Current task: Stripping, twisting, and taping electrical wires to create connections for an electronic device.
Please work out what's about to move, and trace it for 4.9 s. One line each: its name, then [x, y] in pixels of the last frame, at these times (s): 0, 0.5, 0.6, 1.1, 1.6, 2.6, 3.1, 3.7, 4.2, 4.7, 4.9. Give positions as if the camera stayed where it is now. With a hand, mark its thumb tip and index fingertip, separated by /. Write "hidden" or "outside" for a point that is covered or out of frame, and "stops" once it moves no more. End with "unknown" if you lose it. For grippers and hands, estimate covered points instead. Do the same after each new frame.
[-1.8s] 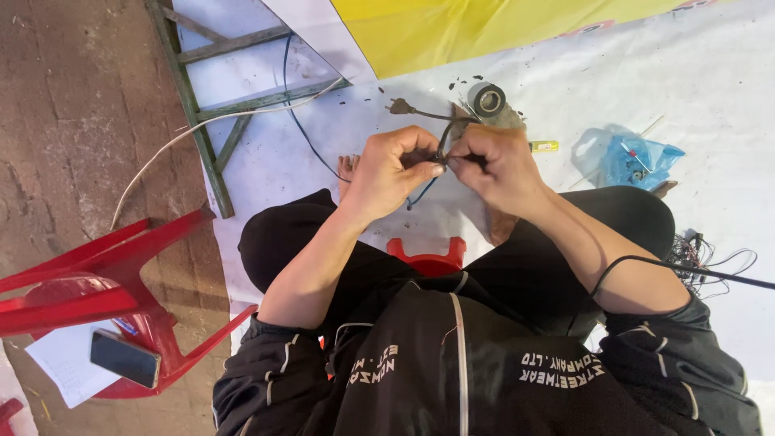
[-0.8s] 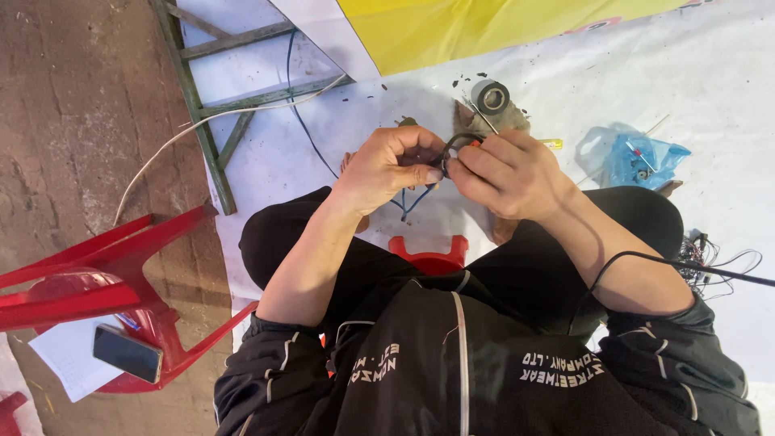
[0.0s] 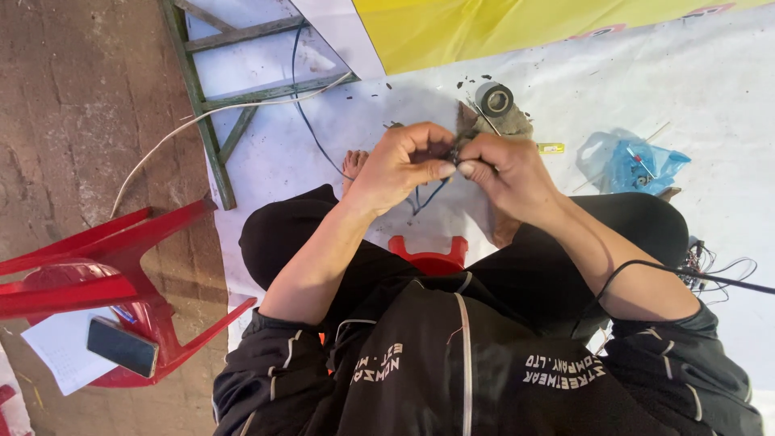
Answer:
short black cord with plug: [460, 139] [468, 126] [470, 126] [469, 125] [471, 129] [467, 108] [469, 108] [471, 102] [471, 106] [479, 101] [474, 106]
long blue electrical wire: [424, 201] [426, 198] [427, 199] [427, 202] [427, 206] [436, 190] [438, 189] [337, 156] stops
left hand: [455, 170]/[458, 146] [452, 162]/[457, 138] [454, 163]/[458, 142] [452, 161]/[457, 140] [454, 162]/[458, 140] [455, 151]/[456, 128] [460, 156]/[461, 129] [461, 158]/[462, 132] [458, 151]/[462, 128] [463, 153]/[461, 130] [463, 149]/[461, 123]
right hand: [460, 165]/[458, 166] [462, 155]/[465, 147] [466, 152]/[465, 150] [466, 159]/[467, 149] [463, 162]/[468, 155] [462, 144]/[463, 142] [462, 145]/[468, 148] [458, 151]/[469, 146] [461, 148]/[472, 150] [461, 151]/[471, 155] [461, 146]/[468, 146]

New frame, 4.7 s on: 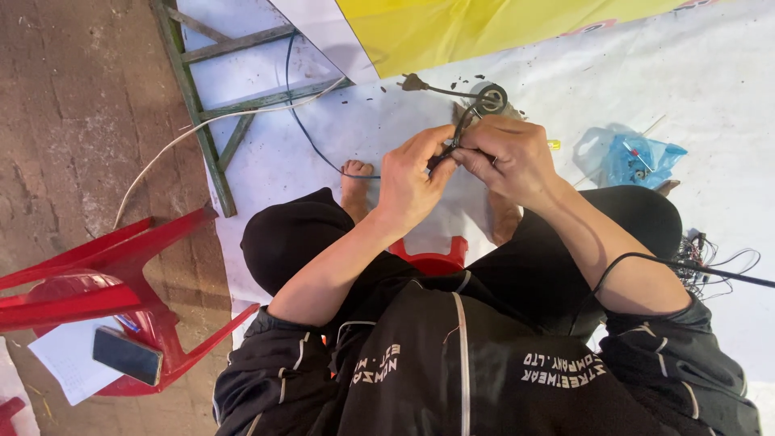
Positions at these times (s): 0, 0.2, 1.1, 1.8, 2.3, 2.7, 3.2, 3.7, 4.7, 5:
black electrical tape roll: [492, 98] [492, 98] [492, 98] [492, 98] [492, 98] [492, 98] [492, 98] [515, 111] [512, 107] [528, 72]
short black cord with plug: [472, 102] [468, 107] [452, 82] [443, 127] [444, 106] [427, 162] [461, 88] [461, 105] [486, 149] [472, 160]
long blue electrical wire: [332, 165] [333, 163] [328, 131] [339, 127] [461, 156] [481, 158] [507, 134] [520, 132] [508, 120] [504, 128]
left hand: [458, 154]/[455, 131] [458, 150]/[455, 124] [450, 149]/[439, 143] [452, 145]/[442, 140] [453, 154]/[453, 156] [453, 164]/[453, 161] [465, 142]/[465, 140] [476, 147]/[483, 130] [461, 163]/[477, 138] [457, 166]/[478, 147]
right hand: [456, 152]/[466, 156] [456, 147]/[463, 147] [453, 158]/[458, 148] [455, 150]/[452, 145] [459, 151]/[468, 141] [561, 69]/[564, 77] [513, 122]/[522, 106] [519, 115]/[525, 112] [513, 109]/[526, 102] [536, 75]/[552, 40]

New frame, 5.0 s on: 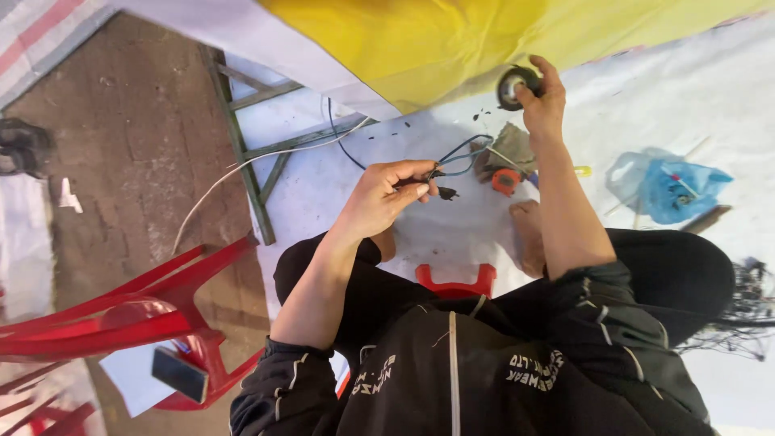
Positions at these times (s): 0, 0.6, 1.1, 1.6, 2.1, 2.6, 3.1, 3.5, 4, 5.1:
black electrical tape roll: [518, 88] [441, 132] [445, 125] [447, 128] [445, 126] [436, 132] [438, 132] [435, 132] [434, 131] [428, 150]
short black cord with plug: [434, 185] [401, 195] [396, 195] [398, 190] [402, 189] [401, 190] [402, 191] [401, 190] [405, 192] [401, 138]
long blue electrical wire: [460, 154] [436, 175] [431, 178] [426, 180] [432, 179] [426, 182] [417, 163] [427, 177] [433, 181] [434, 110]
left hand: [420, 191]/[438, 173] [407, 198]/[422, 182] [406, 200]/[413, 180] [409, 193]/[416, 180] [409, 189]/[416, 183] [413, 189]/[412, 183] [411, 188]/[411, 183] [413, 190]/[417, 186] [419, 192]/[420, 181] [436, 182]/[429, 156]
right hand: [520, 92]/[531, 59] [439, 187]/[431, 161] [420, 181]/[437, 174] [421, 178]/[441, 176] [419, 181]/[435, 174] [418, 184]/[422, 176] [416, 180]/[422, 175] [416, 180]/[416, 168] [419, 184]/[419, 180] [429, 187]/[448, 158]

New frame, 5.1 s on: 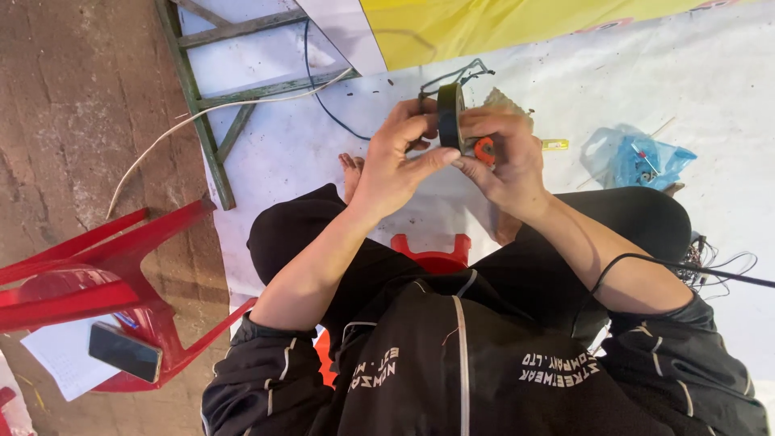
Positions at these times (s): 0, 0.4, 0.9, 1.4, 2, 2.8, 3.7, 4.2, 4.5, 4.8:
black electrical tape roll: [451, 116] [457, 114] [462, 109] [471, 115] [450, 168] [461, 167] [451, 173] [444, 153] hidden hidden
short black cord with plug: [423, 99] [428, 103] [439, 92] [432, 119] [418, 121] [440, 137] [430, 154] [362, 129] stops
long blue electrical wire: [466, 70] [468, 68] [467, 65] [463, 80] [453, 111] [466, 92] [461, 98] [460, 108] [459, 109] [335, 125]
left hand: [458, 153]/[451, 123] [459, 152]/[457, 137] [464, 148]/[459, 132] [463, 145]/[457, 107] [432, 124]/[437, 112] [451, 137]/[466, 127] [461, 153]/[461, 144] [449, 140]/[446, 145] [449, 140]/[446, 148] [441, 140]/[445, 151]
right hand: [449, 159]/[478, 127] [464, 130]/[473, 110] [466, 143]/[470, 143] [486, 144]/[490, 133] [456, 154]/[456, 155] [474, 134]/[471, 125] [472, 133]/[474, 132] [463, 137]/[465, 136] [461, 142]/[472, 133] [466, 137]/[475, 130]

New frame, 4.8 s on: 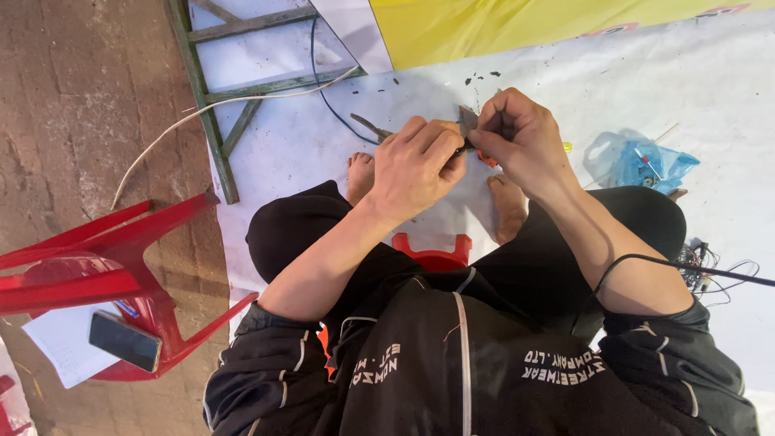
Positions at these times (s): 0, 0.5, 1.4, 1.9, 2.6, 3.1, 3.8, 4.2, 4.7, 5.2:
black electrical tape roll: hidden hidden [436, 146] [436, 138] [446, 158] [443, 183] [483, 125] [470, 109] [464, 90] [486, 154]
short black cord with plug: [371, 126] [357, 133] [368, 136] [366, 136] [433, 190] [404, 120] [381, 122] [434, 153] [433, 180] [433, 177]
long blue electrical wire: [344, 121] [472, 137] [461, 123] [469, 122] [470, 106] [479, 163] [338, 134] stops
left hand: [450, 139]/[453, 149] [438, 132]/[445, 133] [433, 132]/[433, 132] [433, 130]/[438, 131] [441, 142]/[445, 140] [460, 157]/[462, 165] [450, 148]/[455, 144] [453, 156]/[458, 146] [450, 142]/[438, 122] [451, 156]/[462, 148]
right hand: [473, 138]/[483, 131] [470, 148]/[474, 129] [482, 135]/[481, 128] [473, 132]/[473, 112] [480, 120]/[471, 117] [480, 156]/[461, 146] [495, 128]/[500, 109] [487, 111]/[481, 79] [471, 133]/[504, 47] [482, 179]/[479, 127]

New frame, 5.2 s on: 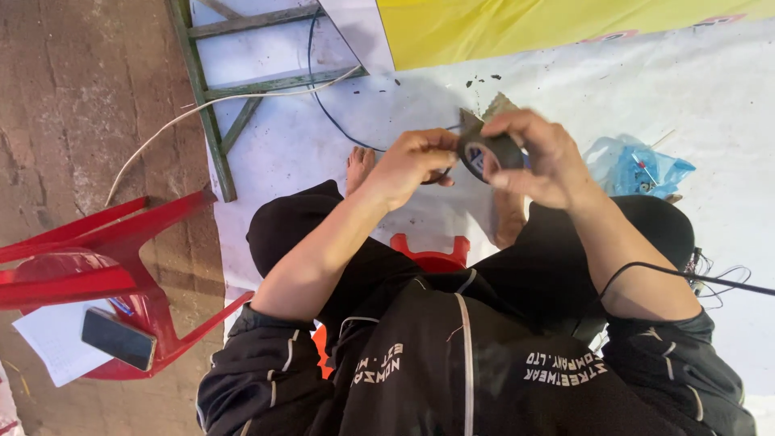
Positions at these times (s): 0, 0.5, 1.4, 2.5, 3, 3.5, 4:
black electrical tape roll: [489, 155] [469, 187] [462, 177] [482, 150] [478, 116] [473, 107] [458, 142]
short black cord with plug: [436, 178] [420, 165] [382, 134] [385, 134] [440, 143] [440, 165] [447, 103]
long blue electrical wire: [344, 131] [463, 107] [463, 111] [355, 124] [355, 127] [350, 122] [476, 100]
left hand: [454, 157]/[464, 150] [460, 162]/[455, 161] [450, 150]/[447, 152] [465, 164]/[455, 157] [454, 156]/[451, 142] [441, 119]/[449, 109] [437, 104]/[446, 99]
right hand: [485, 180]/[482, 128] [462, 213]/[455, 186] [472, 174]/[468, 130] [485, 158]/[485, 131] [488, 117]/[471, 112] [481, 142]/[544, 49] [462, 158]/[466, 114]

